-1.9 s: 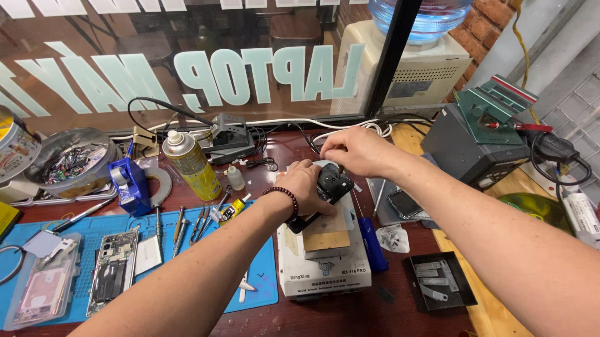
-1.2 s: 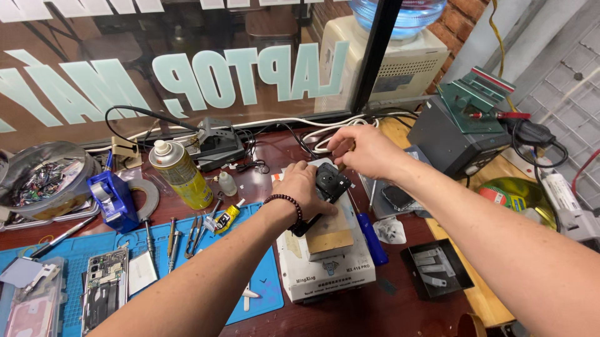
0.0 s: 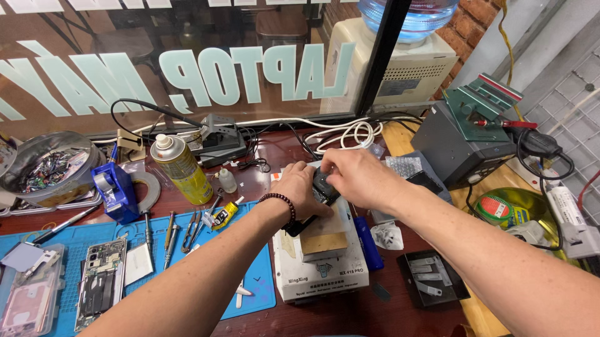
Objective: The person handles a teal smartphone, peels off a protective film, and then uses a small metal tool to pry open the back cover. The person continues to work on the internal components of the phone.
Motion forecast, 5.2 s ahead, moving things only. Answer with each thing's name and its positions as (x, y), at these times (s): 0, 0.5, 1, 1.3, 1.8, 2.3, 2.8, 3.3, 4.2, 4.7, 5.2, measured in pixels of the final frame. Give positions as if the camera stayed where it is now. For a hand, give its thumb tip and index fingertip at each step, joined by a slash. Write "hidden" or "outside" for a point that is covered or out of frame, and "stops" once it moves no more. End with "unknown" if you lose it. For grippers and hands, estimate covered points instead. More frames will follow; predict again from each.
small brass screwdriver: (345, 175) (343, 171) (339, 167) hidden hidden hidden (333, 176) hidden hidden hidden hidden
right hand: (330, 179)/(330, 171) (332, 177)/(324, 170) (333, 177)/(313, 175) (336, 173)/(337, 169) (331, 177)/(329, 172) (329, 177)/(327, 172) (336, 174)/(321, 169) (342, 168)/(331, 160) (324, 172)/(319, 166) (312, 173)/(320, 170) (320, 179)/(313, 165)

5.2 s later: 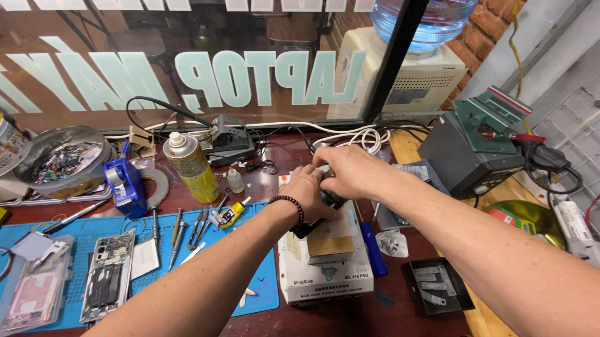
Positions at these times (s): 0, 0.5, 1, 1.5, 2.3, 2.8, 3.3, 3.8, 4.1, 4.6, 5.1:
small brass screwdriver: hidden hidden hidden (334, 173) (369, 176) (367, 177) (359, 180) (358, 177) stops
right hand: (328, 183)/(321, 168) (332, 178)/(312, 170) (331, 172)/(317, 163) (339, 174)/(328, 170) (363, 172)/(362, 166) (362, 174)/(361, 168) (355, 177)/(360, 171) (347, 172)/(340, 168) (355, 171)/(342, 166) (357, 171)/(343, 164) (359, 173)/(347, 164)

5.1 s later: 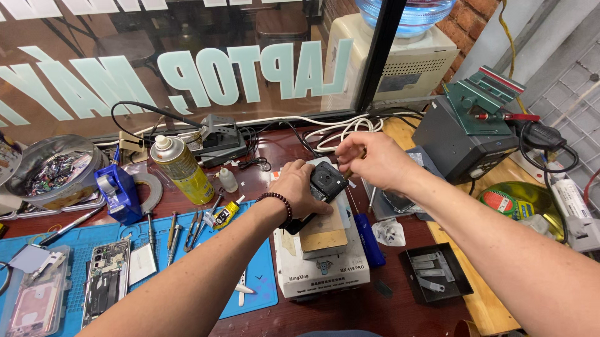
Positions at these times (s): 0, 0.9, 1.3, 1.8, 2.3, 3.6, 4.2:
left hand: (329, 214)/(313, 171) (302, 173)/(302, 171) (298, 172)/(298, 167) (296, 174)/(299, 170) (328, 202)/(301, 180) stops
right hand: (350, 165)/(338, 156) (358, 152)/(351, 142) (361, 158)/(353, 148) (362, 159)/(353, 150) (353, 156)/(352, 149) (352, 156)/(336, 150) (346, 161)/(333, 150)

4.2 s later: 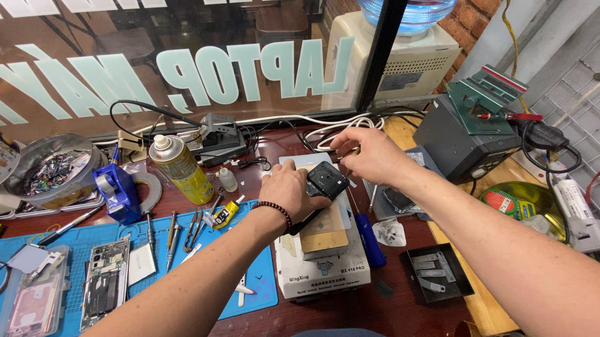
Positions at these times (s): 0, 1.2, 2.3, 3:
left hand: (327, 205)/(302, 182) (300, 174)/(303, 168) (298, 174)/(300, 169) (323, 202)/(315, 178)
right hand: (346, 161)/(333, 150) (353, 157)/(338, 152) (335, 183)/(334, 169) (329, 190)/(328, 184)

